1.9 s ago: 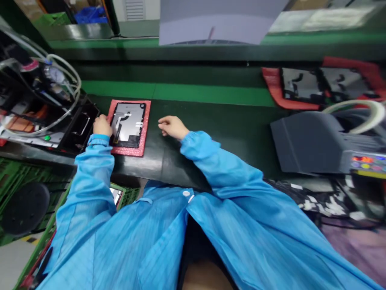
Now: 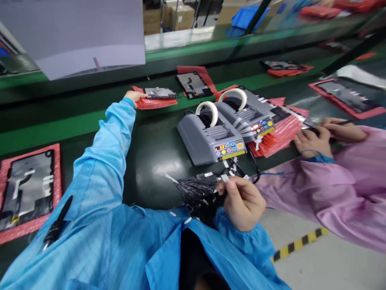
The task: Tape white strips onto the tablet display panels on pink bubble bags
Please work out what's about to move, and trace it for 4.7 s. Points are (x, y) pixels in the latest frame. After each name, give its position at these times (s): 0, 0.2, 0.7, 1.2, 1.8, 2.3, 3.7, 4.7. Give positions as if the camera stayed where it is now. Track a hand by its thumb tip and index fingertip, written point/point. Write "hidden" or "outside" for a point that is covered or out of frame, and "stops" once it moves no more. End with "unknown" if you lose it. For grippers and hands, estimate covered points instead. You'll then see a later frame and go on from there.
tablet display panel: (160, 93) (143, 128) (143, 166) (143, 166) (143, 166) (143, 166) (143, 166) hidden
pink bubble bag: (154, 102) (134, 143) (124, 184) (130, 185) stops
tablet display panel: (194, 85) (194, 85) (194, 85) (194, 85) (194, 85) (194, 85) (137, 102) (135, 171)
pink bubble bag: (204, 76) (204, 76) (204, 76) (204, 76) (204, 76) (204, 76) (157, 89) (113, 179)
white tape strip: (225, 178) (197, 179) (154, 163) (141, 153) (139, 152) (141, 152) (137, 153) hidden
left hand: (150, 100)/(147, 97) (134, 139)/(128, 135) (118, 180)/(115, 173) (140, 170)/(144, 158) (142, 171)/(144, 155) (141, 171)/(142, 153) (110, 137)/(109, 131) (122, 191)/(119, 188)
right hand: (226, 181)/(221, 185) (200, 181)/(197, 184) (153, 164)/(157, 168) unknown

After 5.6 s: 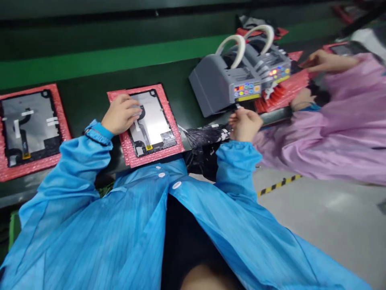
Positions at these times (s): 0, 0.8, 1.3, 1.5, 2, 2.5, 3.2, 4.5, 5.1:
white tape strip: (238, 106) (140, 111) stops
white tape strip: hidden hidden hidden hidden (240, 105) (244, 105) (200, 111) (165, 120) (164, 121)
white tape strip: hidden hidden hidden hidden hidden (269, 103) (224, 92) (173, 101) (174, 95)
left hand: (140, 116)/(142, 115) (145, 128)/(147, 117) (145, 129)/(146, 113) (144, 127)/(145, 113) (166, 132)/(169, 119) (166, 120)/(168, 112) (190, 113)/(185, 109) (165, 117)/(159, 119) (162, 121)/(158, 120)
right hand: (241, 109)/(238, 115) (147, 109)/(148, 113) (145, 110)/(149, 112) (159, 108)/(166, 113) (245, 100)/(239, 113) (266, 104)/(257, 114) (201, 111)/(216, 101) (167, 119)/(173, 107) (165, 120)/(172, 104)

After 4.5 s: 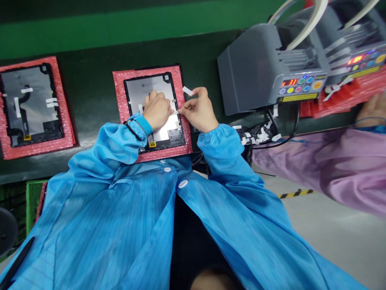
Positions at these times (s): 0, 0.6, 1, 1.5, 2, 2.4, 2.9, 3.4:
white tape strip: (188, 91) (190, 82) (180, 101) (175, 105) (173, 109) (174, 110) (51, 102) (51, 102)
left hand: (176, 108)/(169, 109) (171, 113)/(166, 111) (176, 91)/(173, 92) (171, 101)/(168, 105) (171, 104)/(167, 108) (170, 107)/(168, 109) (170, 107)/(169, 106) (124, 112)/(121, 117)
right hand: (177, 111)/(187, 97) (175, 111)/(187, 93) (181, 100)/(184, 104) (179, 99)/(183, 103) (174, 105)/(177, 108) (175, 107)/(179, 110) (184, 119)/(173, 114) (183, 108)/(181, 110)

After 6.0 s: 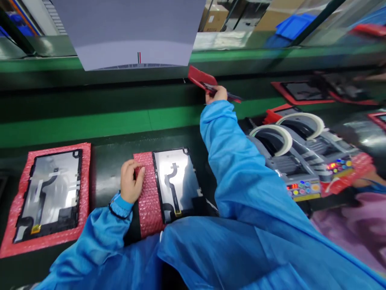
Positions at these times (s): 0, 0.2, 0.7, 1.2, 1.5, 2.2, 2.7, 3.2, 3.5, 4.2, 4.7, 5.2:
tablet display panel: (220, 91) (194, 109) (169, 181) (222, 202) (206, 201) (172, 193) stops
pink bubble bag: (201, 78) (167, 100) (120, 191) (167, 211) (160, 200) (176, 241) stops
white tape strip: hidden hidden hidden hidden (309, 249) (281, 217) (255, 206) (166, 178) (167, 178) (170, 177) hidden hidden
white tape strip: hidden hidden hidden hidden hidden hidden hidden hidden hidden hidden (296, 202) (285, 193)
left hand: (141, 169)/(141, 167) (149, 161)/(146, 155) (154, 194)/(151, 181) (166, 213)/(159, 195) (155, 208)/(142, 185) (144, 201)/(143, 192) (166, 195)/(166, 180) (169, 202)/(168, 181) (167, 201)/(169, 177) (167, 202)/(166, 175) (191, 206)/(195, 185) (201, 203)/(196, 185)
right hand: (212, 83)/(202, 84) (190, 114)/(189, 115) (217, 207)/(207, 207) (247, 246)/(250, 213) (230, 240)/(228, 213) (274, 206)/(268, 220) (256, 205)/(257, 215) (168, 172)/(169, 175) (170, 172)/(169, 173) (210, 181)/(212, 180) (306, 203)/(289, 206) (293, 195)/(299, 201)

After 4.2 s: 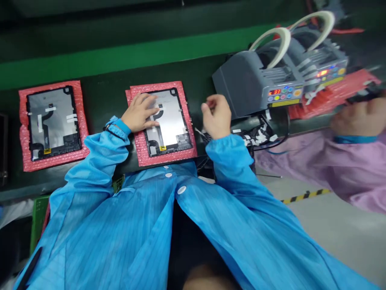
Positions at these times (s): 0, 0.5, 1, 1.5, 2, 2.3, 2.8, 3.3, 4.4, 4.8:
white tape strip: hidden (279, 112) (272, 110) (225, 118) (196, 118) (189, 119) (183, 119) stops
white tape strip: hidden hidden (298, 107) (256, 101) (216, 99) (206, 102) (196, 102) (194, 104) (183, 115) (182, 116)
left hand: (158, 126)/(158, 111) (179, 124)/(184, 108) (188, 120)/(185, 112) (215, 121)/(205, 115) (190, 117)/(182, 121) (182, 118)/(177, 122) (177, 118)/(173, 122) (178, 119)/(173, 123) (175, 112)/(174, 116) (176, 114)/(172, 119)
right hand: (198, 105)/(201, 107) (283, 108)/(268, 118) (274, 107)/(279, 113) (221, 117)/(238, 109) (194, 117)/(207, 106) (186, 118)/(202, 108) (181, 118)/(191, 107) (179, 118)/(187, 108) (179, 113)/(184, 116) (177, 114)/(181, 116)

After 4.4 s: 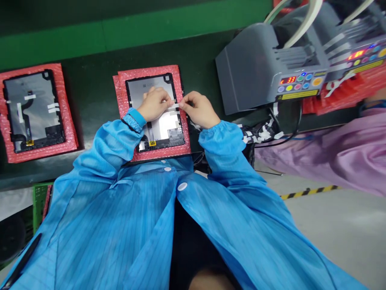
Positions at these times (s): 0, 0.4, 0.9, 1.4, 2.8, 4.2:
tablet display panel: (155, 112) (155, 112) (155, 112) (155, 115) (34, 119) (32, 112)
pink bubble bag: (159, 153) (159, 153) (159, 153) (157, 155) (51, 151) (41, 152)
white tape strip: (175, 106) (175, 107) (51, 105) stops
left hand: (170, 102)/(169, 107) (172, 105)/(167, 110) (172, 107)/(167, 108) (129, 113)/(127, 119) (8, 123)/(7, 121) (162, 96)/(163, 94)
right hand: (174, 103)/(179, 107) (173, 104)/(178, 107) (180, 106)/(180, 107) (184, 109)/(181, 108) (64, 115)/(62, 110) (290, 97)/(298, 110)

